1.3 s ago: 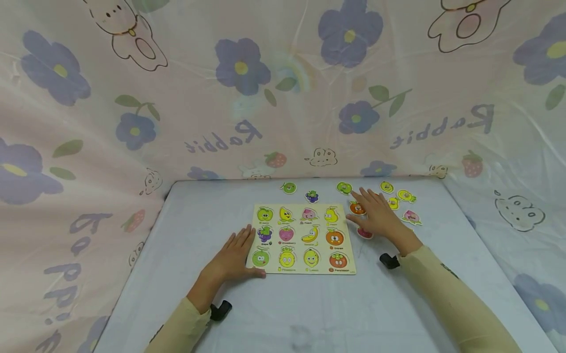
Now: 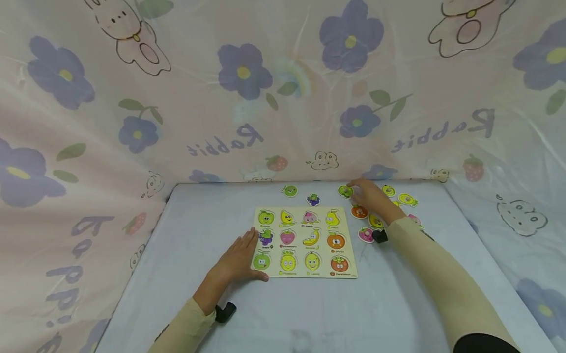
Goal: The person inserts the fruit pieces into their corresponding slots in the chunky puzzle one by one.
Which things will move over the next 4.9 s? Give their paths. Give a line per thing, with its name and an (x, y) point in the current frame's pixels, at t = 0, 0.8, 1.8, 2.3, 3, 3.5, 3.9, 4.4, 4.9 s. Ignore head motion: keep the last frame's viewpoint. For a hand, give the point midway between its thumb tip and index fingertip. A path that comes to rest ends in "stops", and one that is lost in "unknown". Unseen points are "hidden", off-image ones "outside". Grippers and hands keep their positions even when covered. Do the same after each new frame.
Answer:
green apple puzzle piece: (345, 191) (345, 191) (345, 191) (345, 192) (340, 193) (332, 194) (318, 198) (303, 202) (289, 206)
right hand: (353, 192) (349, 191) (350, 192) (351, 193) (348, 193) (339, 195) (326, 199) (310, 204) (296, 208)

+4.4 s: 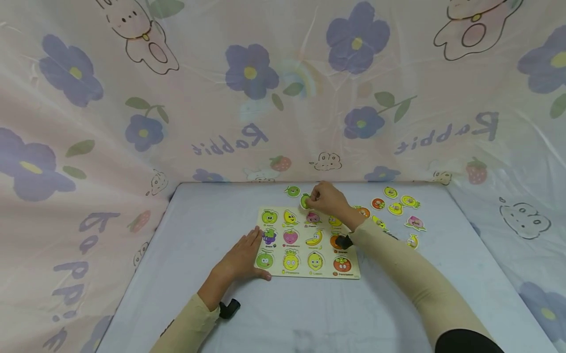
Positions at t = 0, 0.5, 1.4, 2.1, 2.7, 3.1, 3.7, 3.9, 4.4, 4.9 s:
green apple puzzle piece: (306, 202) (293, 206) (274, 211) (268, 215) stops
right hand: (313, 204) (299, 208) (281, 213) (274, 218) (274, 219) (275, 219) (281, 219) (287, 217) (307, 214) (331, 215)

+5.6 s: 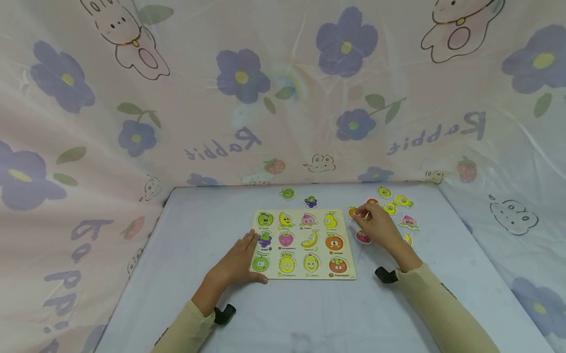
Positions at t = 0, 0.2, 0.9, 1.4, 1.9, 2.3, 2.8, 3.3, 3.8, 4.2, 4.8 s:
yellow mango puzzle piece: hidden hidden (372, 223) (372, 223) (371, 222) (371, 220) (360, 217) (348, 216) (332, 216) (322, 217) (305, 219)
right hand: (359, 218) (369, 219) (378, 225) (377, 225) (377, 225) (376, 222) (366, 220) (353, 218) (336, 220) (326, 221) (309, 223)

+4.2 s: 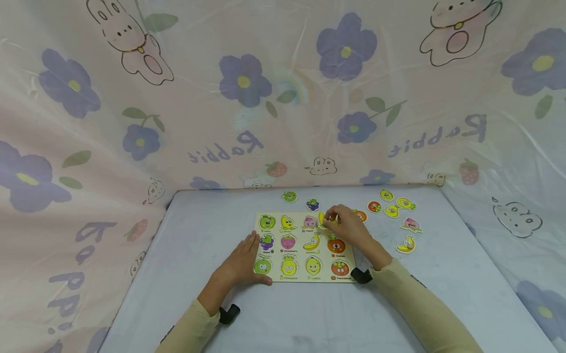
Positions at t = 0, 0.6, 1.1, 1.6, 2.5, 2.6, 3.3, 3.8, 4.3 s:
yellow mango puzzle piece: (324, 220) (307, 221) (295, 221) (287, 221) stops
right hand: (327, 223) (310, 225) (298, 223) (292, 222) (289, 222) (289, 223) (289, 223) (291, 225) (299, 228)

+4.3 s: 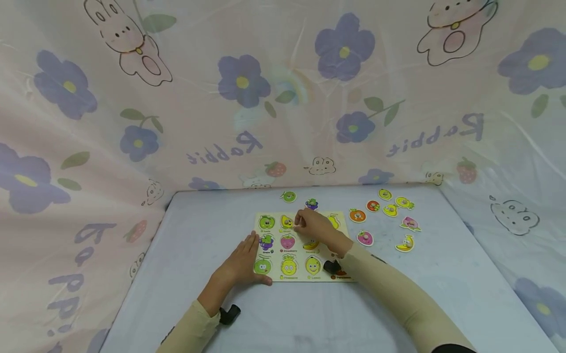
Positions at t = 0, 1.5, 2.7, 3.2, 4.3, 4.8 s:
right hand: (298, 228) (343, 229) (403, 222) (417, 224) stops

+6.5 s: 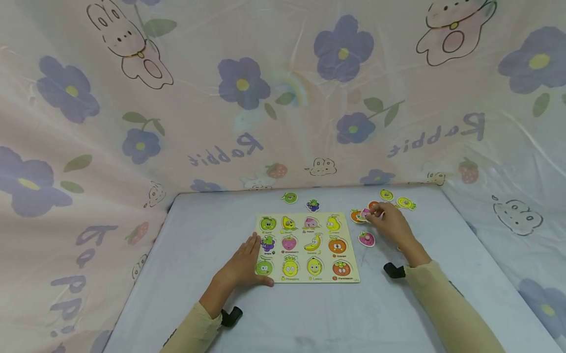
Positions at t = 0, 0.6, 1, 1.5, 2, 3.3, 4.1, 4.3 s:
pink watermelon slice puzzle piece: (365, 216) (349, 217) (338, 217) (326, 218) (316, 221) (310, 222) stops
right hand: (373, 217) (354, 218) (344, 218) (332, 220) (322, 221) (314, 224) stops

